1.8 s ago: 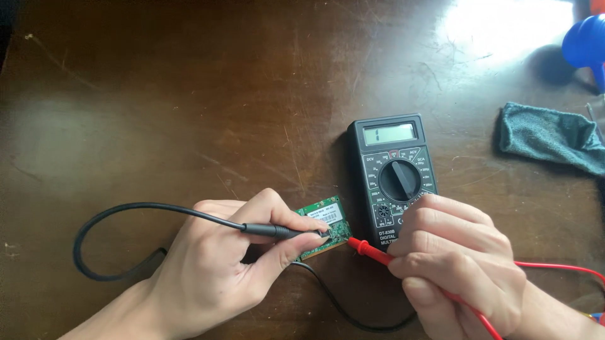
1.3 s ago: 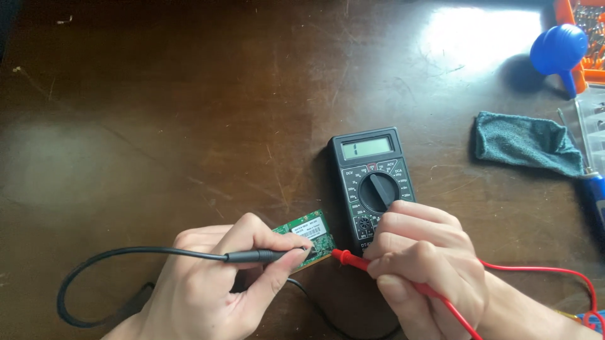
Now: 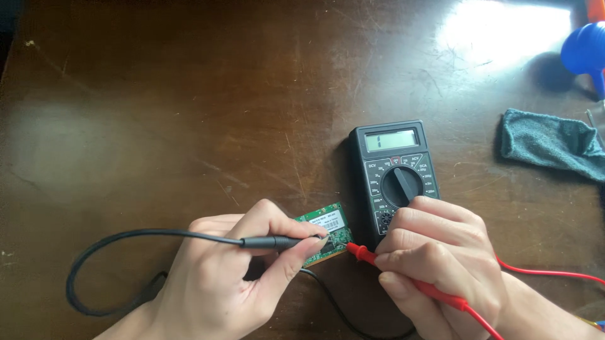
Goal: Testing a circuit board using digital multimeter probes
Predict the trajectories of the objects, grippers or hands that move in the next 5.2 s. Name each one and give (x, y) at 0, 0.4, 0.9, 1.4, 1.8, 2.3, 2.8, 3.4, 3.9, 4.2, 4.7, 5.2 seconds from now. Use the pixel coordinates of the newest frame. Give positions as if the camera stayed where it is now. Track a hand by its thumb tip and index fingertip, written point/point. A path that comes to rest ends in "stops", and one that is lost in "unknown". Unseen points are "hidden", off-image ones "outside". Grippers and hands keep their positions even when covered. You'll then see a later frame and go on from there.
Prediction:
red multimeter probe: (395, 269) (395, 269) (394, 271) (391, 270) (388, 276) (391, 274) (392, 274) (391, 271) (390, 270) (391, 270) (391, 271) (390, 280)
right hand: (388, 276)/(384, 266) (390, 270)/(386, 264) (385, 279)/(383, 264) (379, 279)/(380, 263) (378, 285)/(379, 268) (377, 281)/(378, 268) (377, 284)/(378, 269) (381, 282)/(379, 267) (381, 283)/(378, 266) (380, 283)/(378, 266) (380, 282)/(377, 266) (375, 293)/(373, 270)

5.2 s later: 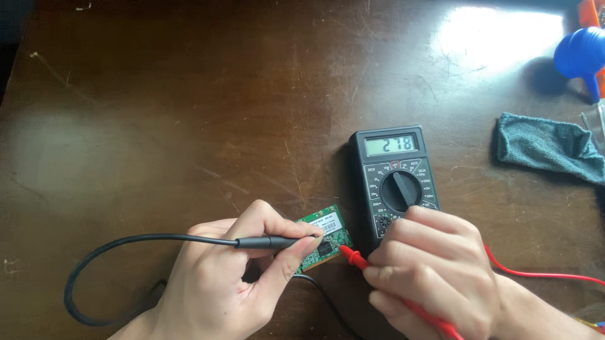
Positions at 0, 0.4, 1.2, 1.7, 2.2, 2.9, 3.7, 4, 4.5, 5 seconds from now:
black multimeter probe: (271, 243) (269, 252) (283, 260) (281, 256) stops
left hand: (308, 243)/(305, 238) (310, 250)/(304, 240) (317, 266)/(308, 246) (315, 259)/(304, 247) (315, 256)/(304, 245) stops
right hand: (373, 297)/(371, 274) (381, 302)/(380, 280) (378, 301)/(382, 277) (374, 301)/(380, 283) (376, 300)/(377, 279) (377, 302)/(381, 282) (378, 301)/(379, 283) (377, 297)/(381, 284) (382, 292)/(382, 274) (375, 294)/(377, 276)

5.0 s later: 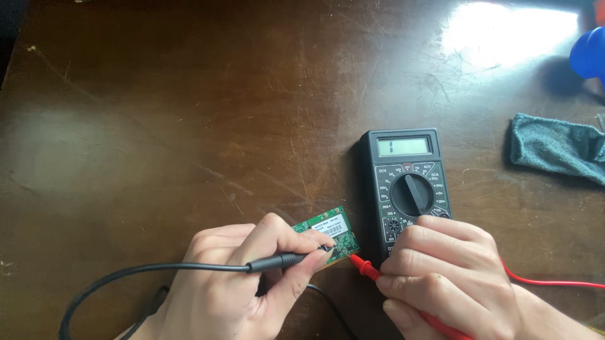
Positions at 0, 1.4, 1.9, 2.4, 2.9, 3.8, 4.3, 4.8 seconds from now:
black multimeter probe: (282, 260) (299, 307) (294, 295) (291, 287) (290, 284) (311, 329) (242, 261) (265, 263)
red multimeter probe: (396, 290) (392, 296) (392, 295) (391, 296) (391, 297) (391, 297) (399, 290) (381, 287)
left hand: (321, 259)/(305, 252) (334, 273)/(316, 276) (330, 274)/(317, 270) (329, 268)/(315, 263) (327, 268)/(322, 261) (347, 282)/(323, 269) (294, 244)/(288, 245) (305, 244)/(288, 256)
right hand: (384, 303)/(386, 284) (380, 308)/(388, 289) (385, 314)/(388, 289) (383, 314)/(386, 289) (381, 314)/(384, 289) (380, 313)/(384, 288) (385, 304)/(389, 279) (357, 304)/(364, 286)

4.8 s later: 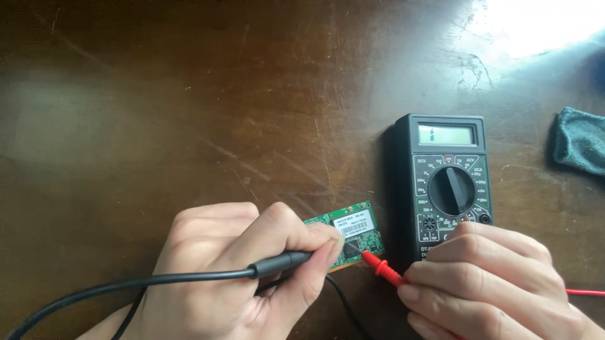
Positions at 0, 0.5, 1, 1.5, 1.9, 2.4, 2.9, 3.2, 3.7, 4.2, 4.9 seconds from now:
black multimeter probe: (287, 261) (294, 267) (287, 256) (283, 248) (284, 247) (285, 248) (287, 254) (294, 276) (288, 275) stops
left hand: (335, 241)/(314, 253) (335, 246)/(315, 254) (335, 242)/(312, 248) (334, 241)/(321, 242) (333, 239)/(313, 246) (335, 243)/(317, 245) (336, 246)/(312, 248) (345, 259)/(328, 249) (341, 251)/(324, 252) (338, 248)/(320, 248) (338, 246)/(320, 250)
right hand: (388, 310)/(394, 290) (398, 298)/(401, 280) (397, 307)/(401, 284) (396, 305)/(401, 284) (399, 307)/(402, 285) (414, 315)/(409, 288) (402, 307)/(405, 285) (402, 308)/(404, 284) (399, 304)/(405, 283) stops

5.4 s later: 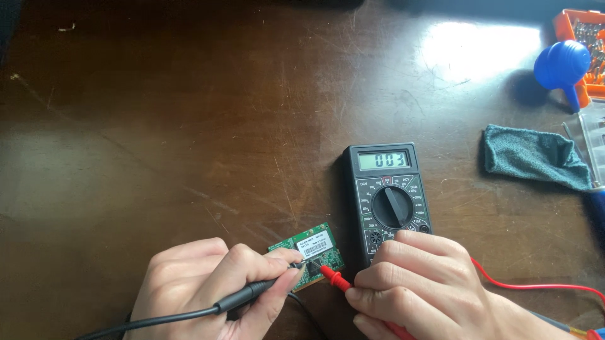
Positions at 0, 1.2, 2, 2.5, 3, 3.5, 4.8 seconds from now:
black multimeter probe: (250, 292) (253, 291) (252, 291) (252, 291) (252, 291) (252, 291) (238, 263)
red multimeter probe: (365, 298) (368, 300) (368, 299) (368, 299) (368, 299) (368, 300) (366, 282)
left hand: (292, 266)/(280, 271) (290, 269)/(280, 272) (291, 270)/(279, 274) (292, 269)/(277, 274) (292, 268)/(281, 271) (290, 270)/(279, 273) (278, 253)/(272, 246)
right hand: (348, 310)/(355, 296) (357, 312)/(361, 294) (356, 314)/(360, 294) (356, 311)/(360, 293) (356, 310)/(360, 294) (355, 311)/(361, 295) (348, 291)/(353, 272)

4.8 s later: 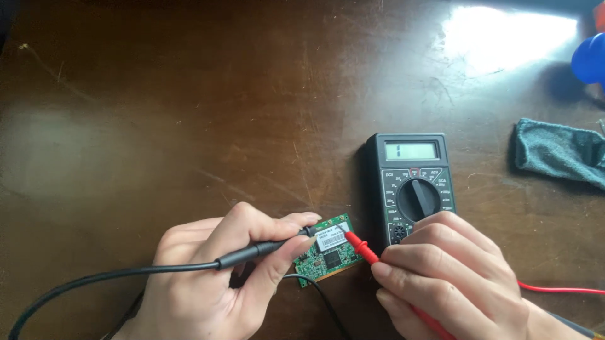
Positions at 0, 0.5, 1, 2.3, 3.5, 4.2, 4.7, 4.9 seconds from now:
black multimeter probe: (257, 250) (257, 253) (243, 255) (249, 241) (255, 249) stops
red multimeter probe: (390, 277) (384, 282) (374, 290) (367, 284) stops
left hand: (300, 242)/(292, 235) (301, 244)/(289, 237) (285, 232)/(268, 256) (292, 235)/(284, 246) (301, 239)/(290, 240) (297, 237)/(285, 241) stops
right hand: (371, 286)/(376, 266) (363, 288)/(368, 271) (359, 310)/(357, 289) (355, 301)/(353, 275) (353, 303)/(353, 278) (355, 303)/(355, 284) (354, 304)/(353, 282) (353, 304)/(353, 280)

